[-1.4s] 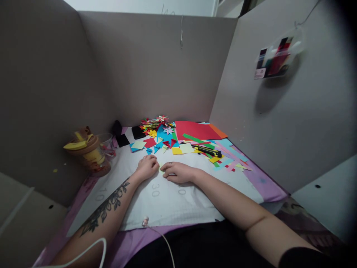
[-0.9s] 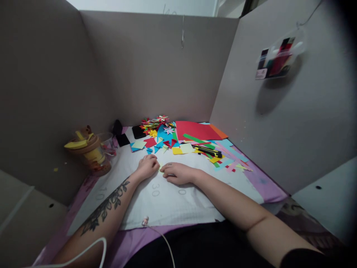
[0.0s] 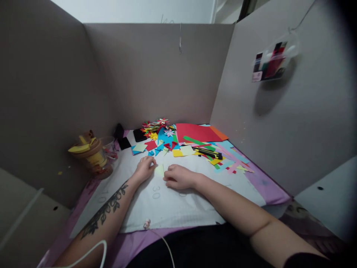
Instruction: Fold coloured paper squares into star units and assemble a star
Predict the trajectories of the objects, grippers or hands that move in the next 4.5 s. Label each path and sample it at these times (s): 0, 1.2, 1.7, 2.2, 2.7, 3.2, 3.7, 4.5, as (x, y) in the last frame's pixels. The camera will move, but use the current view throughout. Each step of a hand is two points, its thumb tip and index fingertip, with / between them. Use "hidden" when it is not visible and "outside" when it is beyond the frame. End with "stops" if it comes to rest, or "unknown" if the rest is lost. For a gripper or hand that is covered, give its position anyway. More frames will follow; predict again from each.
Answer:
left hand: (153, 166)/(155, 165) (163, 168)/(163, 169) (156, 170)/(162, 172) (159, 167)/(159, 168) (161, 167)/(159, 167) stops
right hand: (167, 184)/(169, 182) (167, 168)/(168, 171) (168, 167)/(166, 169) (167, 169)/(166, 171) (168, 166)/(166, 168) (168, 169)/(166, 168) (168, 168)/(166, 169) (169, 166)/(168, 164)

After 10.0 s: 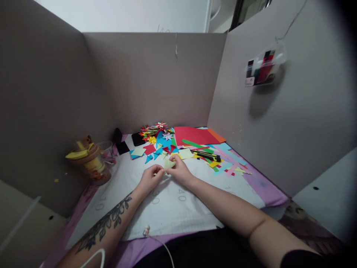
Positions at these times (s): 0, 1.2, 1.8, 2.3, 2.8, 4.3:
pale green folded paper unit: (168, 165) (165, 167) (166, 168) (164, 171) stops
right hand: (169, 170)/(171, 161) (165, 171)/(167, 166) (165, 171)/(166, 169) (168, 170)/(166, 170) (167, 171)/(166, 169) (167, 169)/(167, 171)

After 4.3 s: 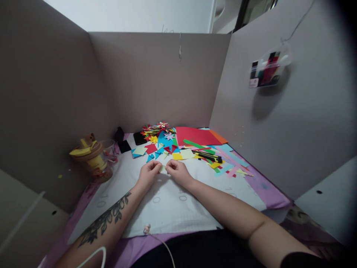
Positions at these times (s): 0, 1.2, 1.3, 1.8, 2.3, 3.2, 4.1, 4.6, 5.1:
right hand: (167, 169)/(168, 171) (171, 168)/(165, 165) (170, 168)/(166, 167) (170, 160)/(168, 165) (166, 166)/(167, 165) (169, 170)/(166, 172) stops

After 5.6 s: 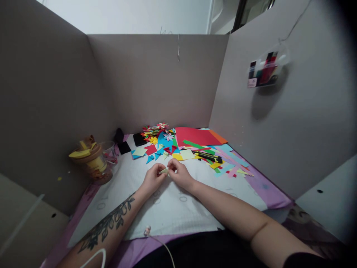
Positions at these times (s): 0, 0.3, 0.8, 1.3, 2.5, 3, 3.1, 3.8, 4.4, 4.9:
pale green folded paper unit: (165, 171) (168, 171) (165, 169) (165, 171) (167, 176) (159, 164) (159, 163) (161, 159) stops
left hand: (167, 174)/(166, 171) (168, 174)/(167, 173) (160, 167)/(160, 170) (163, 169)/(161, 169) (164, 173)/(162, 162) (150, 165)/(145, 159) (149, 165)/(144, 160) (160, 177)/(163, 178) stops
right hand: (171, 171)/(169, 168) (170, 172)/(169, 170) (171, 167)/(171, 165) (169, 167)/(168, 166) (168, 171)/(166, 168) (164, 161)/(162, 160) (163, 161)/(161, 161) (176, 158)/(169, 158) (186, 160)/(184, 155) (185, 158)/(185, 147)

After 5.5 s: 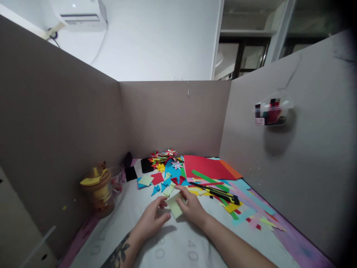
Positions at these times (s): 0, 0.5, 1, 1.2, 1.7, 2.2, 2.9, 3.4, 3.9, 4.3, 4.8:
pale green paper square: (175, 205) (165, 207) (165, 207) (165, 204) (168, 202) (171, 201) (169, 202) (170, 203) (170, 205) (171, 205) (171, 208)
left hand: (168, 214)/(169, 201) (162, 199)/(161, 202) (162, 201)/(163, 203) (161, 200)/(162, 202) (163, 199)/(164, 199) (166, 205)/(165, 209) (168, 208)/(167, 206) (168, 207)/(165, 210) (167, 206)/(167, 207) (169, 207)/(166, 212) (169, 208)/(165, 213)
right hand: (179, 199)/(175, 187) (178, 208)/(167, 204) (172, 208)/(168, 208) (172, 208)/(170, 210) (173, 202)/(177, 205) (173, 205)/(174, 207) (175, 201)/(178, 205) stops

